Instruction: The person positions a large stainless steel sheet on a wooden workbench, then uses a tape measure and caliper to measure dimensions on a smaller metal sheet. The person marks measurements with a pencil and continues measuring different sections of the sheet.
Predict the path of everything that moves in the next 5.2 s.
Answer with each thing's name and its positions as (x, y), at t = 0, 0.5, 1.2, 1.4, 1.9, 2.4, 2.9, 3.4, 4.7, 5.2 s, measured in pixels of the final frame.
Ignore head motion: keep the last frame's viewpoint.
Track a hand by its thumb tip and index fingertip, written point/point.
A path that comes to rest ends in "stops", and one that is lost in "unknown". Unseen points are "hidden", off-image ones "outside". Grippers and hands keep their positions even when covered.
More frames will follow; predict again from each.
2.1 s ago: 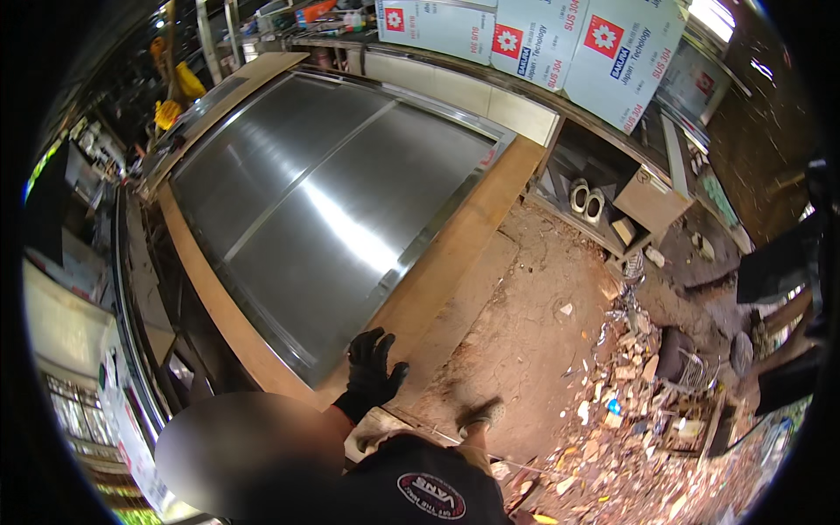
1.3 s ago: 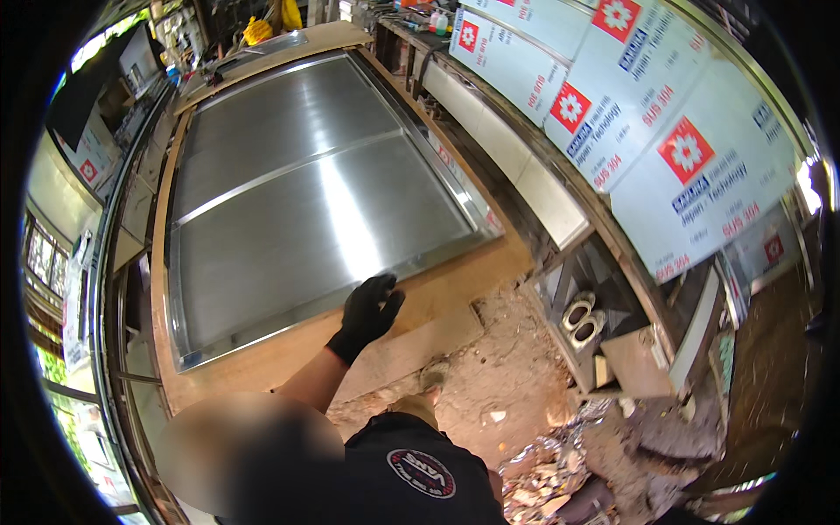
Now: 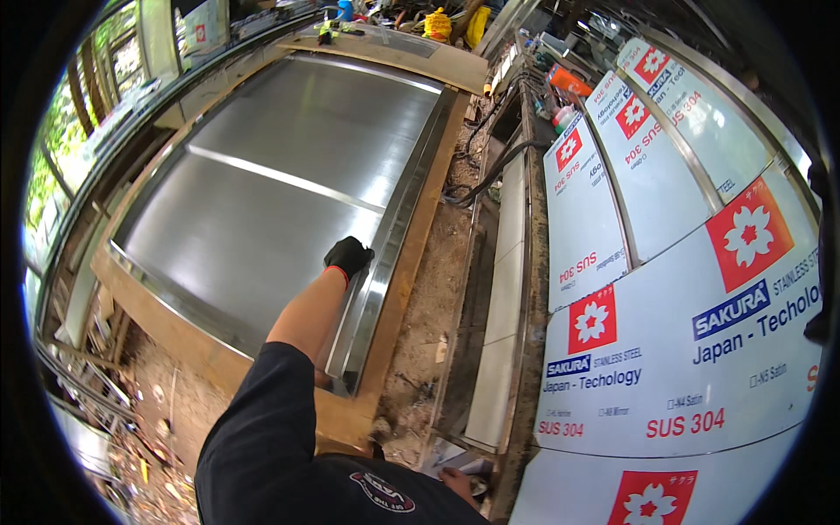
left hand: (369, 251)/(358, 258) (374, 260)/(366, 269) (389, 311)/(375, 276) (378, 341)/(369, 308) (310, 435)/(321, 417) (175, 403)/(170, 397) (157, 386)/(157, 384) (119, 361)/(117, 367) (121, 362)/(118, 365) (135, 367)/(133, 371)
right hand: (440, 473)/(446, 469) (459, 475)/(463, 473) (438, 469)/(439, 467) (413, 477)/(414, 475) (336, 518)/(335, 520) (285, 514)/(290, 515) (222, 500)/(226, 505) (194, 437)/(201, 441) (172, 406)/(183, 405) (193, 427)/(204, 425)

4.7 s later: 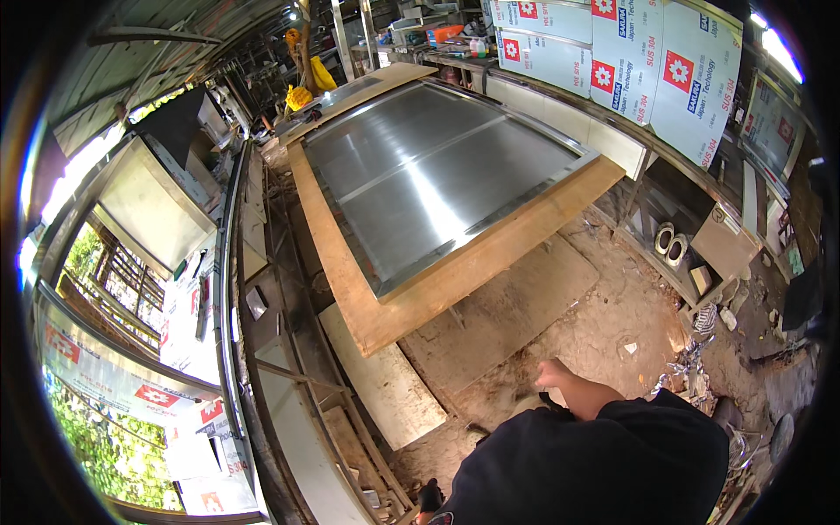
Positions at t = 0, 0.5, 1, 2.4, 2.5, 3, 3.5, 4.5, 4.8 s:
left hand: (435, 473)/(436, 480) (456, 449)/(458, 455) (480, 447)/(475, 454) (346, 442)/(348, 443) (345, 438)/(347, 440) (305, 379)/(307, 387) (316, 346)/(319, 353) (302, 281)/(303, 284) (315, 211)/(318, 216)
right hand: (537, 384)/(538, 374) (562, 376)/(562, 367) (585, 363)/(586, 352) (391, 269)/(398, 252) (389, 272)/(398, 254) (383, 269)/(398, 255) (394, 275)/(414, 261) (424, 293)/(448, 282) (425, 299)/(440, 284)

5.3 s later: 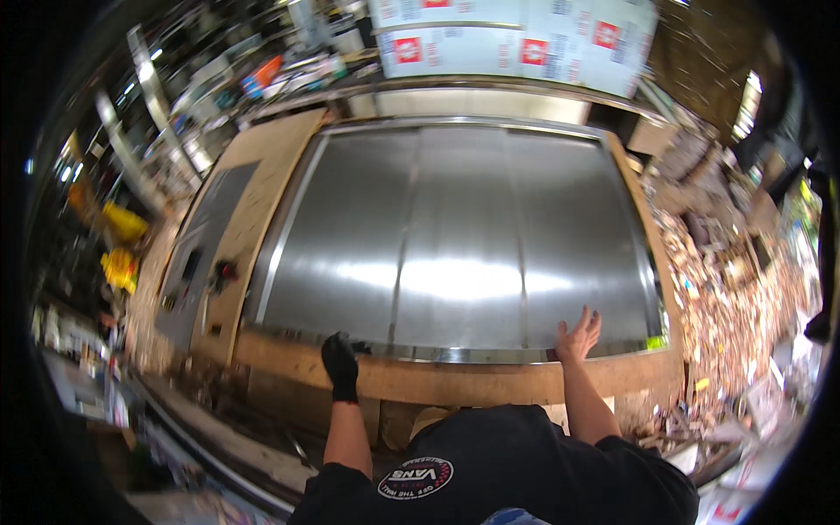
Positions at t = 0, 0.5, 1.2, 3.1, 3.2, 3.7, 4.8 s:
left hand: (343, 337)/(345, 338) (343, 319)/(335, 319) (349, 321)/(343, 326) (365, 324)/(353, 324) (361, 321)/(349, 323) (361, 324)/(350, 324) (349, 322)/(340, 319)
right hand: (562, 323)/(587, 304) (557, 323)/(579, 314) (558, 325)/(579, 313) (576, 325)/(594, 318) (569, 325)/(586, 314) (569, 322)/(588, 312) (560, 326)/(575, 325)

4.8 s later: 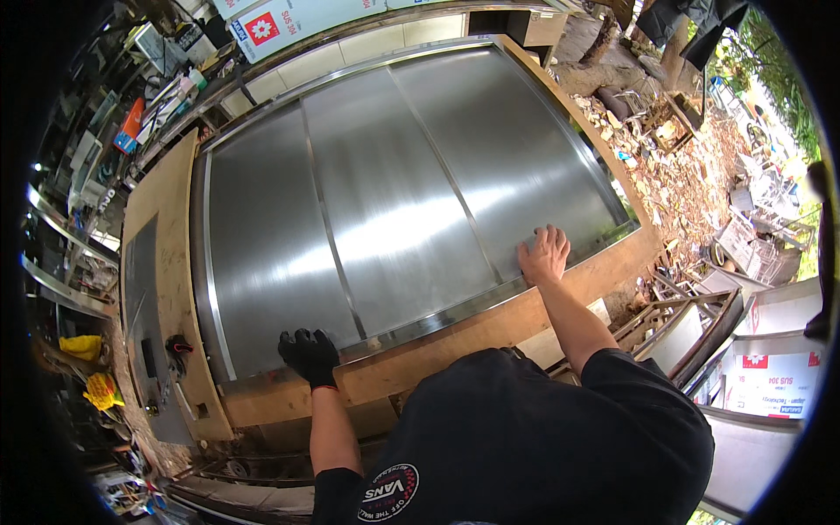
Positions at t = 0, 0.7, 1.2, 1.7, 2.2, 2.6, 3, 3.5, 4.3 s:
large stainless steel sheet: (390, 199) (388, 197) (384, 197) (385, 192) (387, 190) (385, 197) (365, 195) (381, 207) (347, 197)
left hand: (313, 333)/(303, 335) (312, 332)/(303, 336) (309, 334)/(299, 336) (312, 332)/(304, 335) (314, 333)/(304, 336) (317, 336)/(304, 337) (319, 327)/(300, 327) (318, 325)/(298, 325) (338, 344)/(315, 333)
right hand: (523, 244)/(537, 236) (521, 246)/(535, 234) (519, 245)/(532, 236) (520, 245)/(535, 234) (523, 244)/(539, 226) (528, 245)/(546, 225) (531, 237)/(548, 218) (530, 235)/(544, 213) (482, 243)/(494, 223)

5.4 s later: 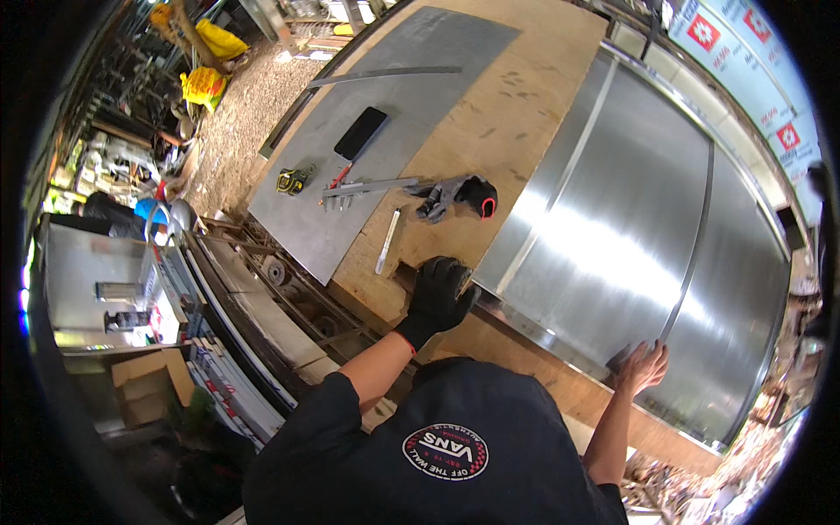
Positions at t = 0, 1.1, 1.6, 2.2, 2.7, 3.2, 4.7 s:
large stainless steel sheet: (682, 243) (682, 243) (679, 275) (682, 269) (688, 262) (712, 290) (721, 300)
left hand: (472, 290)/(464, 270) (481, 288)/(476, 263) (521, 304)/(552, 236) (515, 292)/(533, 227) (518, 276)/(513, 251) (521, 277)/(519, 251) (512, 270)/(511, 249)
right hand: (643, 345)/(660, 341) (638, 348)/(656, 342) (648, 389)/(677, 354) (635, 370)/(666, 339) (623, 343)/(636, 345) stops

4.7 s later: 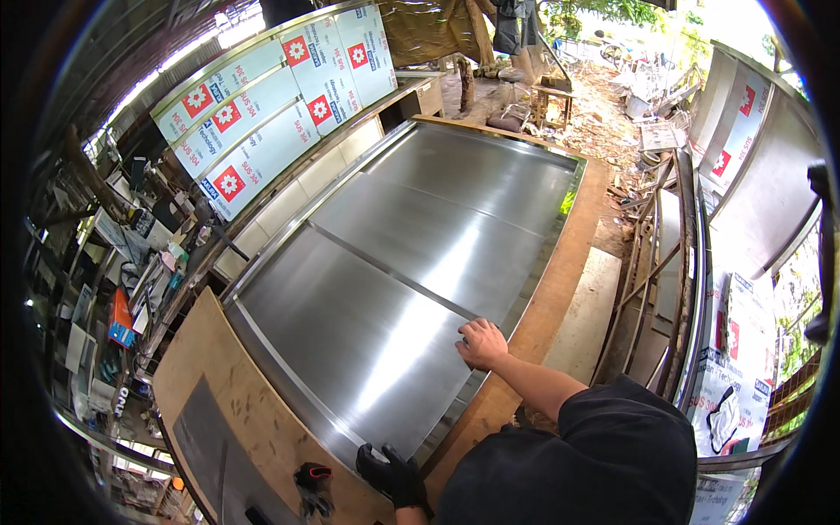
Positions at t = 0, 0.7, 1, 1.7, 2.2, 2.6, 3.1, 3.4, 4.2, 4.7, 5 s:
large stainless steel sheet: (413, 249) (401, 256) (375, 274) (360, 293) stops
left hand: (386, 451)/(368, 449) (389, 450)/(372, 449) (393, 444)/(375, 445) (396, 438)/(379, 440) (395, 437)/(378, 440) stops
right hand: (458, 344)/(462, 332) (461, 342)/(464, 331) (465, 340)/(467, 327) (472, 333)/(473, 321) (473, 331)/(473, 319) (472, 331)/(473, 319) (465, 328)/(471, 313) (467, 324)/(472, 309) stops

